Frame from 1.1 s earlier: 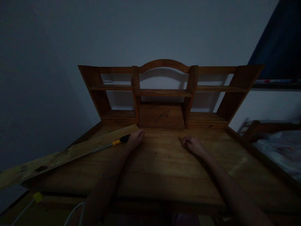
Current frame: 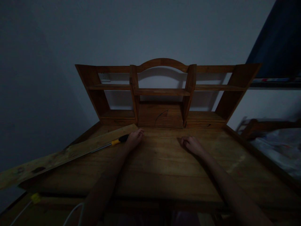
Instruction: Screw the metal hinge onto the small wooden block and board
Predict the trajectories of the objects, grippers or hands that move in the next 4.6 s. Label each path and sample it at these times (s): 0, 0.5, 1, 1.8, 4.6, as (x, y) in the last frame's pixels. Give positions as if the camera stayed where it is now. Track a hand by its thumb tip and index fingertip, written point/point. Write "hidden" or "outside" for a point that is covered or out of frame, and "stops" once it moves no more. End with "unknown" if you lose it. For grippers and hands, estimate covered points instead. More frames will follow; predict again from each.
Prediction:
right hand: (186, 143)/(182, 146) (185, 143)/(182, 146) (186, 143)/(182, 146) (186, 143)/(182, 146) (196, 138)/(191, 139)

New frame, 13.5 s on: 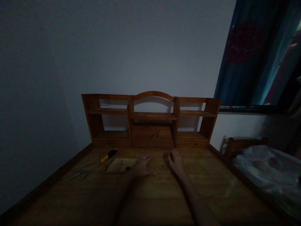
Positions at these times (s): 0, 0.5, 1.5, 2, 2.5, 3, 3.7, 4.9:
small square wooden block: (91, 160) (91, 160) (91, 160) hidden hidden hidden (166, 184) (164, 188)
left hand: (155, 175)/(154, 157) (158, 175)/(156, 158) (133, 151)/(133, 151) unknown
right hand: (169, 155)/(169, 154) (169, 157)/(169, 157) (162, 170)/(163, 159) (162, 170)/(163, 159) (162, 170)/(163, 159) (162, 171)/(163, 159) (172, 157)/(169, 158) (171, 157)/(168, 158)

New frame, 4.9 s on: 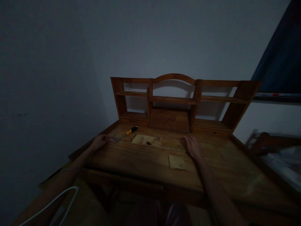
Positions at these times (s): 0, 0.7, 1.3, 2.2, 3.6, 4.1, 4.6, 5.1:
small metal hinge: (108, 139) (112, 134) (178, 137) (177, 137) (176, 136) (176, 136) stops
left hand: (115, 138)/(110, 139) (114, 135)/(113, 135) (178, 139)/(179, 139) (178, 140)/(179, 138) (175, 138)/(178, 137) stops
right hand: (186, 140)/(183, 140) (186, 139)/(184, 140) (182, 139)/(181, 138) (180, 140)/(178, 138) (178, 141)/(176, 137) (178, 141)/(176, 139) (181, 140)/(179, 141) (182, 138)/(181, 140)

